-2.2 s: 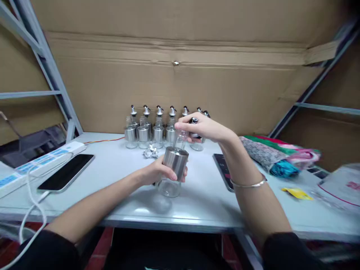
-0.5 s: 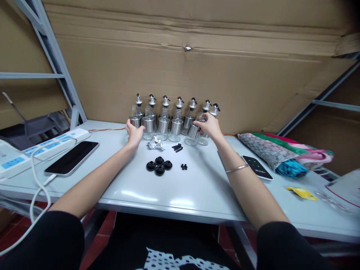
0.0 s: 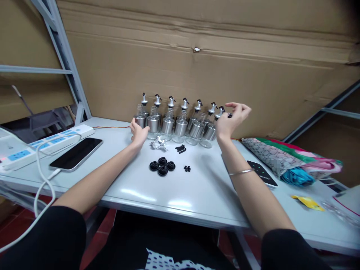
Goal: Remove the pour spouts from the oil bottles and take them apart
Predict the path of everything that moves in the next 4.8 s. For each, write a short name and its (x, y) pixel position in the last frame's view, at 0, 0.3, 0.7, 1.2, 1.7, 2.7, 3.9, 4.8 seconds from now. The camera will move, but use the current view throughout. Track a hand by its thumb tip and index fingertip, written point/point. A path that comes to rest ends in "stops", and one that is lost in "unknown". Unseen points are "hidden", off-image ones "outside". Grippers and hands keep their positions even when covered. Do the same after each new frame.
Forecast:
silver pour spout body: (211, 119) (213, 119) (215, 118) (187, 146) (179, 147) (172, 151) hidden hidden
round black spout stopper: (230, 116) (225, 118) (229, 117) (196, 147) (190, 151) hidden hidden hidden
left hand: (149, 129)/(136, 117) (148, 129)/(137, 118) (147, 131)/(137, 119) (181, 154)/(187, 136) (180, 155)/(175, 153) (174, 151)/(174, 152) (176, 151)/(184, 144) (172, 145)/(176, 144)
right hand: (227, 117)/(226, 106) (217, 118)/(219, 114) (229, 106)/(218, 111) (179, 144)/(190, 146) (178, 147)/(181, 146) (175, 149)/(180, 160) (178, 147)/(182, 156) (174, 146)/(180, 157)

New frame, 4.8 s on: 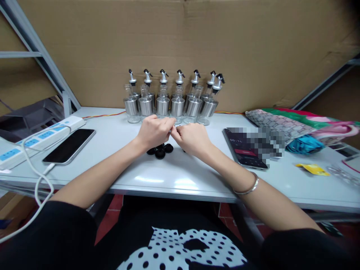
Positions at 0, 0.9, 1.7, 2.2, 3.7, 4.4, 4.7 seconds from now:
left hand: (167, 127)/(172, 125) (160, 127)/(166, 124) stops
right hand: (170, 128)/(177, 138) (184, 125)/(185, 130) (191, 136)/(185, 140) (193, 139)/(190, 142) (191, 138)/(182, 139) (192, 139)/(181, 135) (190, 139)/(181, 134)

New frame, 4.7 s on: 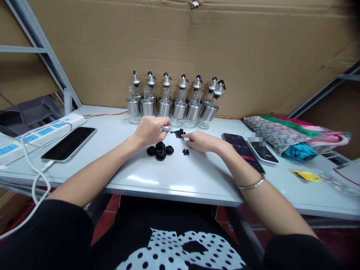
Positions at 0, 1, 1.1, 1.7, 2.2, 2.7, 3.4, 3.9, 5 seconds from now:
right hand: (190, 142)/(181, 136) (189, 142)/(180, 135) (189, 142)/(180, 135) (190, 141)/(181, 134) (182, 137)/(179, 129) (186, 141)/(177, 132) (189, 140)/(178, 132) (184, 139)/(177, 133) (191, 137)/(182, 137)

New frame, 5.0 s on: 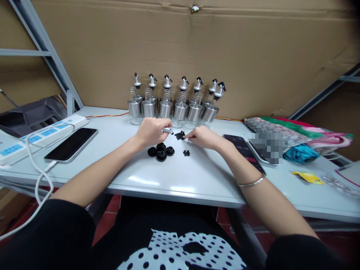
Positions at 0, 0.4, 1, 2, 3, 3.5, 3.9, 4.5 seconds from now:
silver pour spout body: (166, 130) (167, 130) (167, 130) (170, 128) (174, 129) (173, 128) (173, 131) (165, 129)
small black spout tip cap: (172, 133) (172, 133) (172, 133) (176, 130) (176, 129) (178, 128) (181, 136) (184, 146)
left hand: (163, 130)/(169, 128) (163, 131)/(169, 129) (163, 130)/(169, 129) (173, 130)/(172, 123) (177, 130)/(178, 130) (178, 130)/(177, 129) (178, 131)/(175, 132) (165, 132)/(172, 124)
right hand: (191, 138)/(183, 139) (189, 141)/(181, 142) (189, 140)/(182, 141) (177, 132)/(175, 132) (178, 129)/(178, 133) (181, 127)/(182, 135) (176, 130)/(183, 139) (184, 143)/(184, 149)

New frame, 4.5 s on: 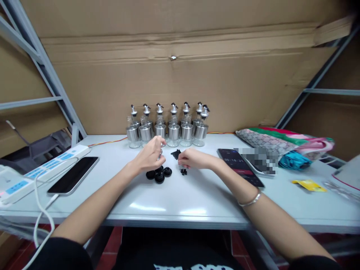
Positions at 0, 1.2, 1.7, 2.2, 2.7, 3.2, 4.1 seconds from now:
left hand: (161, 154)/(166, 147) (172, 151)/(165, 149) (173, 155)/(171, 143) (176, 157)/(170, 149) (176, 151)/(169, 152) (170, 146)/(171, 158) (174, 154)/(171, 144)
right hand: (181, 162)/(182, 169) (171, 149)/(166, 149) (171, 149)/(172, 151) (173, 151)/(174, 154) (172, 150)/(172, 151) (171, 152)/(172, 154) (170, 146)/(173, 148)

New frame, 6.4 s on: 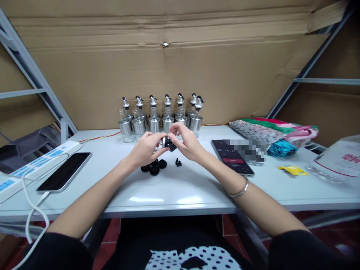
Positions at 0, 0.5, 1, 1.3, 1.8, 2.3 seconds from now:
silver pour spout body: (161, 143) (161, 143) (160, 139) (158, 136) (146, 137) (150, 140)
round black spout stopper: (168, 142) (167, 142) (166, 139) (164, 136) (165, 146) (164, 157)
left hand: (170, 148)/(168, 139) (167, 145)/(165, 138) (167, 145)/(165, 136) (163, 140)/(162, 135) (147, 139)/(148, 134) (150, 140)/(150, 134)
right hand: (168, 135)/(170, 135) (164, 136)/(167, 139) (166, 135)/(167, 129) (167, 136)/(164, 130) (170, 146)/(163, 145) (169, 155)/(160, 154)

